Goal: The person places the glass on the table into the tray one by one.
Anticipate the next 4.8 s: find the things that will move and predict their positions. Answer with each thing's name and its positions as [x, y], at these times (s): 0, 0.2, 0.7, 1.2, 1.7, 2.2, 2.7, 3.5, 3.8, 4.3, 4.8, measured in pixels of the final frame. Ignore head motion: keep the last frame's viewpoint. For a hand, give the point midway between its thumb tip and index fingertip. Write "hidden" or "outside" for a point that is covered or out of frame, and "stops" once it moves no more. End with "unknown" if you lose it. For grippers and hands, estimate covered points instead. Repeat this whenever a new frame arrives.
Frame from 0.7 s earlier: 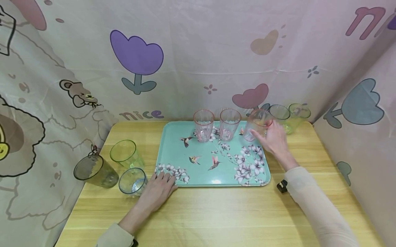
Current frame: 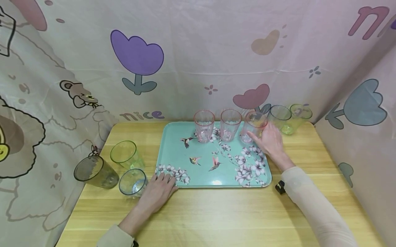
right hand: [252, 129] [251, 129] [250, 126] [255, 129] [263, 129] [280, 125] [301, 121] [306, 121] [303, 121] stops

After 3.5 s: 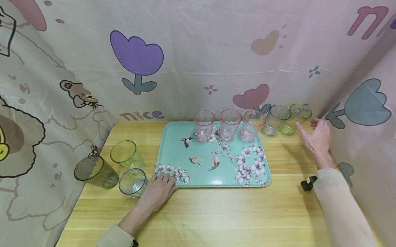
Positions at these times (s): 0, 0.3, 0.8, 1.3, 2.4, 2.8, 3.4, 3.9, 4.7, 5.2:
clear green glass: [296, 119] [296, 119] [296, 119] [295, 119] [296, 120] [296, 121] [298, 125] [302, 125] [305, 129] [306, 132]
right hand: [305, 121] [303, 121] [302, 122] [302, 121] [299, 125] [302, 125] [304, 128] [308, 128] [310, 134] [311, 132]

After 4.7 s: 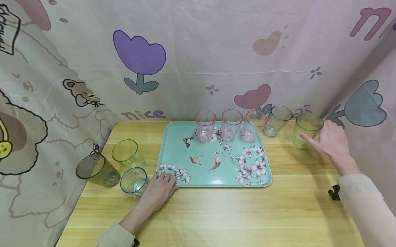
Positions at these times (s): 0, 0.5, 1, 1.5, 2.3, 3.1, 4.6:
clear green glass: [306, 130] [307, 132] [306, 135] [300, 138] [290, 142] [278, 144] [245, 151]
right hand: [311, 134] [313, 132] [312, 139] [305, 144] [296, 146] [283, 146] [246, 151]

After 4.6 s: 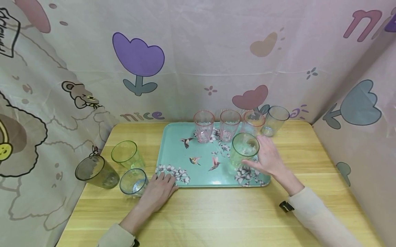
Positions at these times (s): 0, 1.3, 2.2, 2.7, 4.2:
clear green glass: [243, 151] [232, 153] stops
right hand: [244, 151] [232, 155] [232, 154] [236, 150] [283, 124]

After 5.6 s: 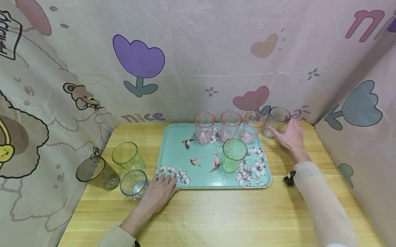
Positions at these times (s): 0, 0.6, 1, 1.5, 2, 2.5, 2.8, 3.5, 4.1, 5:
clear blue glass: [275, 122] [276, 122] [276, 122] [277, 124] [278, 126] [278, 127] [279, 129] [282, 134] [280, 138] [273, 145]
right hand: [279, 121] [278, 120] [279, 119] [280, 120] [281, 123] [279, 125] [281, 127] [286, 133] [285, 139] [273, 147]

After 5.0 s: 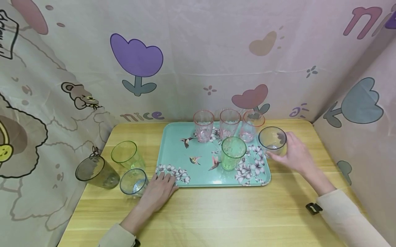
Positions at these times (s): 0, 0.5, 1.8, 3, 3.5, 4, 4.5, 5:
clear blue glass: [272, 143] [267, 146] [258, 151] stops
right hand: [272, 145] [266, 146] [257, 151] [266, 154] [270, 162] [266, 171] [266, 171] [265, 168]

